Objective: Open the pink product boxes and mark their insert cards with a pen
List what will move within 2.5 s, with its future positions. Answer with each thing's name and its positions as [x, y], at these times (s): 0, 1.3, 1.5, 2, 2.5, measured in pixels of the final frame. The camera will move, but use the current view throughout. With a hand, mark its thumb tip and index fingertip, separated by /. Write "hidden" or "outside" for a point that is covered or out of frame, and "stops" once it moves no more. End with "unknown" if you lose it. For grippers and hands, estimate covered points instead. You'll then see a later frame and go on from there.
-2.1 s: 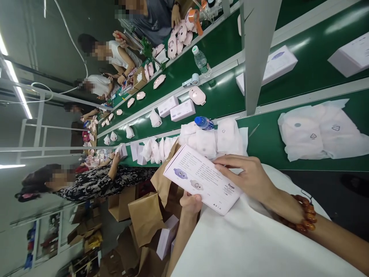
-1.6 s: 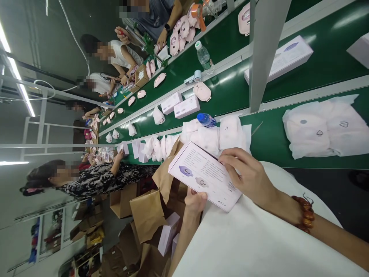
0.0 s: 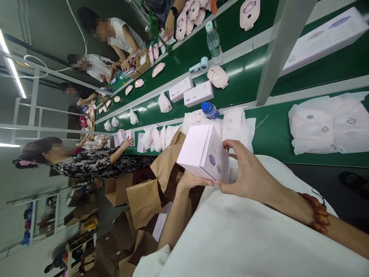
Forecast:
pink product box: [203, 152] [209, 146] [216, 154] [209, 155] [247, 179]
slim silver pen: [261, 122] [261, 122] [261, 122] [270, 121] [280, 120]
right hand: [216, 179]/[218, 147] [224, 171]/[220, 143] [244, 167]/[228, 152] [250, 107]/[253, 115] [272, 123]/[283, 132]

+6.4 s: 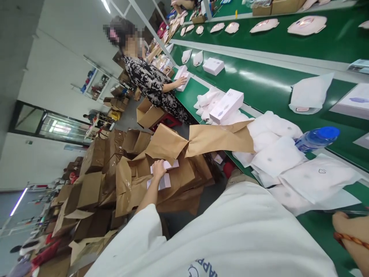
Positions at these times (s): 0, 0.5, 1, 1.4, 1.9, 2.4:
pink product box: [165, 165] [201, 154] [265, 202] [273, 196] [265, 182] [264, 183]
left hand: [165, 169]/[163, 163] [206, 179]/[201, 175] [258, 229]/[252, 199] [267, 241]/[272, 205] [264, 207]/[252, 171] [263, 211]/[251, 167]

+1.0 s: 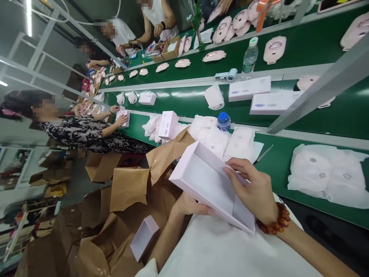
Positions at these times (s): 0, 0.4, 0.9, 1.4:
pink product box: [212, 187] [214, 178] [210, 170] [211, 171]
left hand: [215, 213]/[210, 189] [224, 218]/[221, 185] [211, 192]/[199, 168] [212, 196]/[193, 166]
right hand: [228, 167]/[225, 168] [232, 168]/[233, 168] [215, 188]/[223, 163] [214, 190]/[223, 165]

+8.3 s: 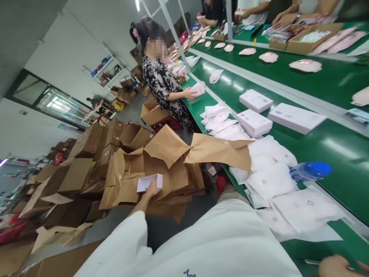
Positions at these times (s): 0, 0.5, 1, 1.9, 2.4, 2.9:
pink product box: [149, 183] [237, 187] [299, 252] [311, 254] [297, 234] [286, 220]
left hand: [164, 178]/[160, 177] [228, 182]/[221, 169] [256, 205]/[269, 202] [256, 239]/[244, 220] [253, 221]/[254, 208] [254, 211]/[245, 171]

